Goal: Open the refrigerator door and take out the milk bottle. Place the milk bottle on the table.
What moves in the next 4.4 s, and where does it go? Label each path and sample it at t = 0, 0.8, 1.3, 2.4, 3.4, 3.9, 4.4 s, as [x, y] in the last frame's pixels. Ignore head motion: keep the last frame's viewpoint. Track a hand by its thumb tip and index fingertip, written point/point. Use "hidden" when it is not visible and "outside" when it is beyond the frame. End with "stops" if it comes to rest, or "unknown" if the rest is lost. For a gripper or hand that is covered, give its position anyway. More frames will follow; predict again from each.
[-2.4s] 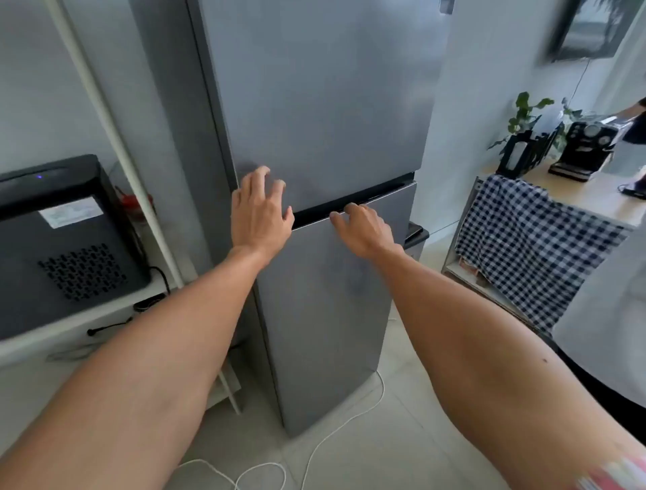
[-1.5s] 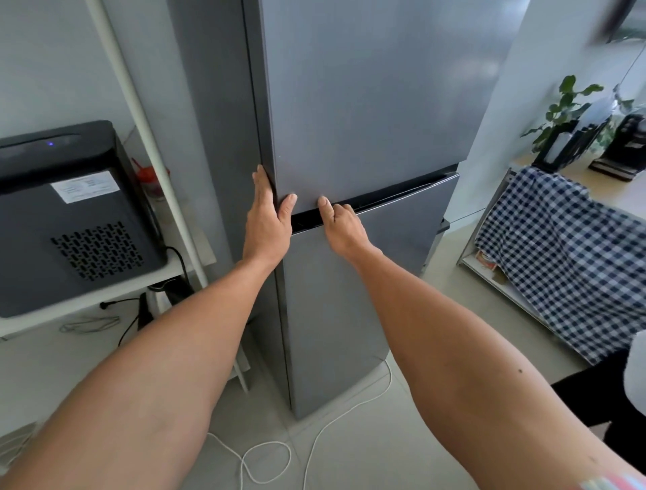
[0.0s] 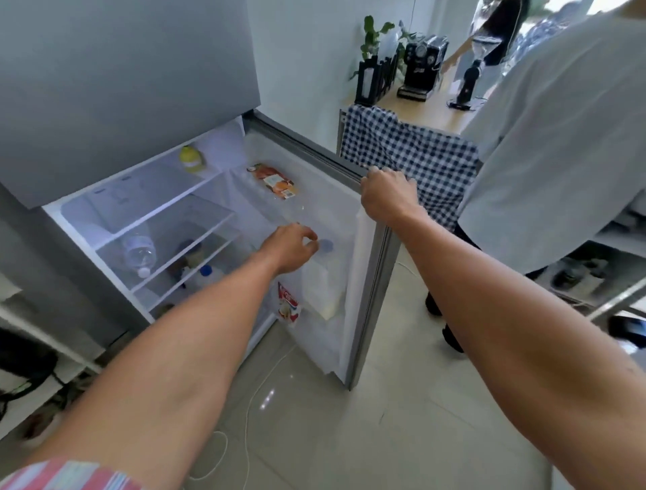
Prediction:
gray lower refrigerator door: [313, 248] [315, 229] [317, 222] [316, 279] [138, 301] [157, 268] [142, 314]
white plastic milk bottle: [323, 283] [323, 283] [335, 267] [261, 294] outside outside outside
blue bottle cap: [326, 245] [326, 245] [335, 235] [244, 230] outside outside outside
left hand: [318, 239]/[315, 237] [320, 252]/[325, 260] [326, 249]/[346, 265] [225, 239]/[244, 257] outside outside outside
right hand: [373, 185]/[372, 184] [399, 189]/[399, 161] [394, 188]/[398, 165] [351, 203]/[356, 207] [101, 246]/[109, 241] [102, 246]/[72, 209] [94, 265]/[107, 279]

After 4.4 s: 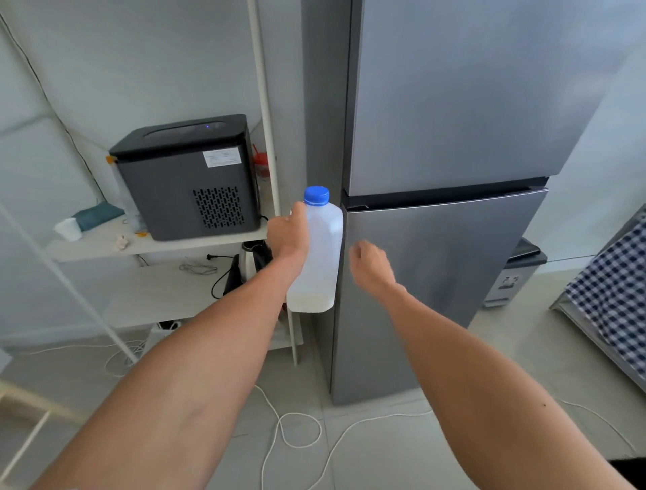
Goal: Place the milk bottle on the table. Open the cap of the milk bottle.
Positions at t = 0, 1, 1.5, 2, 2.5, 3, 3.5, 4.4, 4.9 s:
white plastic milk bottle: [316, 253] [463, 307] outside hidden hidden hidden hidden hidden hidden
blue bottle cap: [317, 195] [496, 237] outside hidden hidden hidden hidden hidden hidden
left hand: [304, 208]/[292, 228] [466, 244]/[456, 279] outside unknown
right hand: [358, 250]/[358, 263] [501, 323]/[467, 339] outside unknown

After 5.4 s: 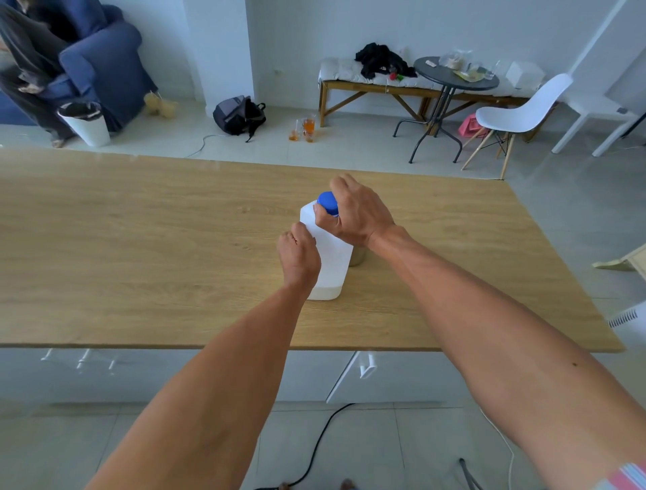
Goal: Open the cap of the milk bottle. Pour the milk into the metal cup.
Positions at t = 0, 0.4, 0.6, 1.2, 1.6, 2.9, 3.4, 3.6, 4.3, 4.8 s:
white plastic milk bottle: [325, 253] [328, 254] [328, 252] [329, 249] [329, 248] [328, 247] [315, 250] [310, 256] [310, 263] [309, 262]
blue bottle cap: [328, 202] [329, 201] [328, 200] [384, 230] [374, 286] stops
metal cup with handle: [357, 256] [357, 256] [357, 256] [357, 256] [357, 256] [367, 241] [371, 251] [372, 251] [377, 250] [379, 250]
left hand: [302, 233]/[309, 248] [299, 228]/[312, 245] [298, 234]/[307, 245] [303, 234]/[310, 248] [302, 234]/[303, 246] [308, 211]/[301, 239] [321, 190]/[314, 212] [325, 195]/[317, 217] [340, 213]/[327, 229] [342, 218]/[329, 232]
right hand: [320, 203]/[342, 203] [309, 214]/[332, 182] [313, 201]/[335, 191] [372, 236]/[380, 236] [364, 286]/[371, 289] [379, 249]/[373, 250] [379, 256]/[378, 256] stops

